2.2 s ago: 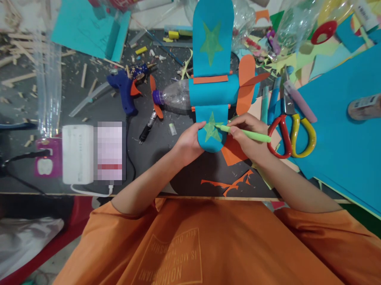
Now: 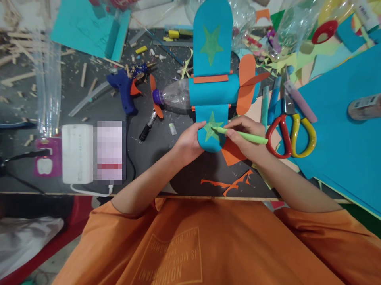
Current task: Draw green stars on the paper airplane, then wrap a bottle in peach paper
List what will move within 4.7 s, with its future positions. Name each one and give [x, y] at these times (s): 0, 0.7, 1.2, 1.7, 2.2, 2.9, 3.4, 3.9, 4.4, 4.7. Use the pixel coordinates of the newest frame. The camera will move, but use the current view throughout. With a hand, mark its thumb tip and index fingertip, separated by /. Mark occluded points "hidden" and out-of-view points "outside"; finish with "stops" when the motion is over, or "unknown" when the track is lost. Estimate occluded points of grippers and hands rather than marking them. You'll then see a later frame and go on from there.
blue and orange paper-and-bottle airplane: [211, 92] [211, 92] [211, 91] [210, 91] [211, 90] [216, 118] [220, 132] [219, 132] [238, 106] [235, 108]
light green marker: [241, 135] [239, 139] [242, 133] [275, 132] [291, 109] [359, 119] [252, 117] [267, 112] [291, 112] [286, 118]
left hand: [204, 122]/[221, 118] [207, 121]/[222, 116] [205, 122]/[220, 118] [195, 116]/[209, 107] [195, 112]/[200, 113] [189, 118]/[191, 117] [184, 105]/[190, 116] [168, 95]/[192, 106] [191, 109]/[184, 84] [218, 141]/[198, 90]
right hand: [225, 130]/[223, 134] [221, 135]/[222, 140] [227, 128]/[227, 132] [291, 133]/[252, 119] [264, 108]/[272, 95] [313, 114]/[350, 86] [229, 129]/[238, 117] [237, 122]/[252, 114] [263, 109]/[275, 113] [258, 114]/[270, 120]

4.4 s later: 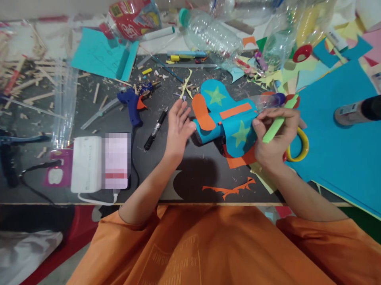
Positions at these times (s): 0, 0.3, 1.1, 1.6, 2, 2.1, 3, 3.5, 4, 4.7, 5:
blue and orange paper-and-bottle airplane: [233, 116] [230, 118] [217, 117] [218, 118] [218, 118] [217, 117] [218, 118] [216, 120] stops
light green marker: [279, 120] [275, 125] [273, 121] [255, 127] [255, 128] [255, 128] [257, 129] [261, 129] [244, 133] [240, 133] [240, 134]
left hand: [192, 120]/[185, 99] [217, 148]/[197, 103] [199, 138]/[193, 112] [198, 136]/[195, 106] [154, 149]/[154, 122] [118, 163]/[120, 140] [191, 140]/[180, 108] [190, 136]/[185, 113] [189, 137]/[184, 117] stops
right hand: [255, 119]/[266, 122] [251, 123]/[262, 128] [264, 114]/[244, 109] [239, 129]/[234, 114] [239, 131]/[235, 115] [239, 132]/[237, 113] [241, 132]/[237, 115] [244, 124]/[229, 120] [222, 130]/[217, 131] [218, 130]/[217, 135] [217, 132]/[216, 136]

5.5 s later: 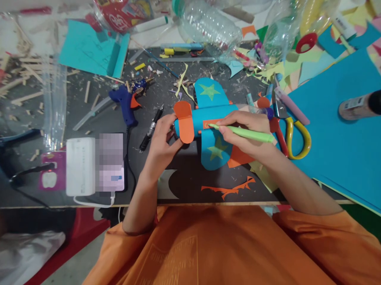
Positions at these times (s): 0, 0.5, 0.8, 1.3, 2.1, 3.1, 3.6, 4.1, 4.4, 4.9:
light green marker: [243, 132] [239, 133] [241, 132] [241, 131] [249, 130] [248, 131] [248, 131] [246, 131] [248, 131] [252, 130]
right hand: [218, 128]/[215, 133] [215, 132]/[214, 136] [217, 129]/[213, 134] [217, 129]/[212, 133] [222, 126]/[221, 132] [222, 125]/[222, 133] [223, 125]/[224, 134] [222, 125]/[222, 133] [224, 125]/[225, 134] [227, 125]/[226, 132]

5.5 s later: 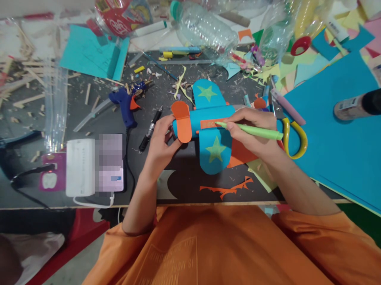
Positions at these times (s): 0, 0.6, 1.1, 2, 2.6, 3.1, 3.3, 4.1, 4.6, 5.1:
light green marker: [251, 130] [250, 129] [249, 130] [260, 128] [253, 129] [257, 129] [253, 129] [256, 130] [255, 129] [262, 128]
right hand: [223, 125]/[224, 134] [224, 124]/[226, 133] [222, 125]/[225, 132] [231, 121]/[232, 129] [228, 125]/[227, 131] [230, 124]/[231, 133] [229, 124]/[227, 131] [229, 125]/[230, 133] [230, 126]/[229, 133] [237, 120]/[237, 124]

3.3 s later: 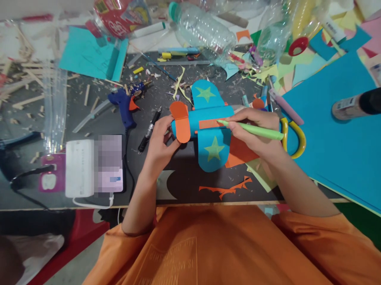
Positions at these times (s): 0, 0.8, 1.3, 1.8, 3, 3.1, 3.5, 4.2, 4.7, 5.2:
light green marker: [251, 129] [254, 130] [253, 130] [260, 128] [257, 129] [256, 129] [254, 131] [257, 129] stops
right hand: [227, 125]/[225, 131] [228, 125]/[229, 134] [228, 126]/[228, 133] [235, 121]/[236, 124] [229, 124]/[234, 132] [230, 124]/[232, 131] [226, 128]/[231, 133] [230, 125]/[232, 131] stops

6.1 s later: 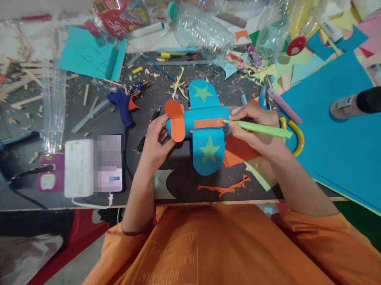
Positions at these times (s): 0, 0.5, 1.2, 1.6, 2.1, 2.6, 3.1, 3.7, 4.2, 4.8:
blue and orange paper-and-bottle airplane: [206, 119] [206, 119] [206, 119] [206, 119] [206, 119] [207, 118] [214, 112] [220, 107] stops
light green marker: [259, 127] [261, 128] [260, 127] [261, 128] [261, 127] [279, 116] [278, 108] [250, 121] [222, 118] [222, 119]
left hand: [180, 136]/[172, 114] [180, 136]/[172, 114] [180, 136]/[172, 114] [180, 136]/[172, 114] [180, 137]/[172, 115] [180, 136]/[173, 115] [188, 134]/[179, 112] [195, 130]/[186, 108] stops
right hand: [226, 123]/[234, 131] [225, 125]/[235, 132] [227, 123]/[235, 131] [227, 124]/[235, 132] [227, 124]/[236, 132] [249, 102]/[250, 110] [266, 99]/[251, 92] [226, 117]/[222, 117] [197, 120]/[205, 125] [198, 120]/[207, 126]

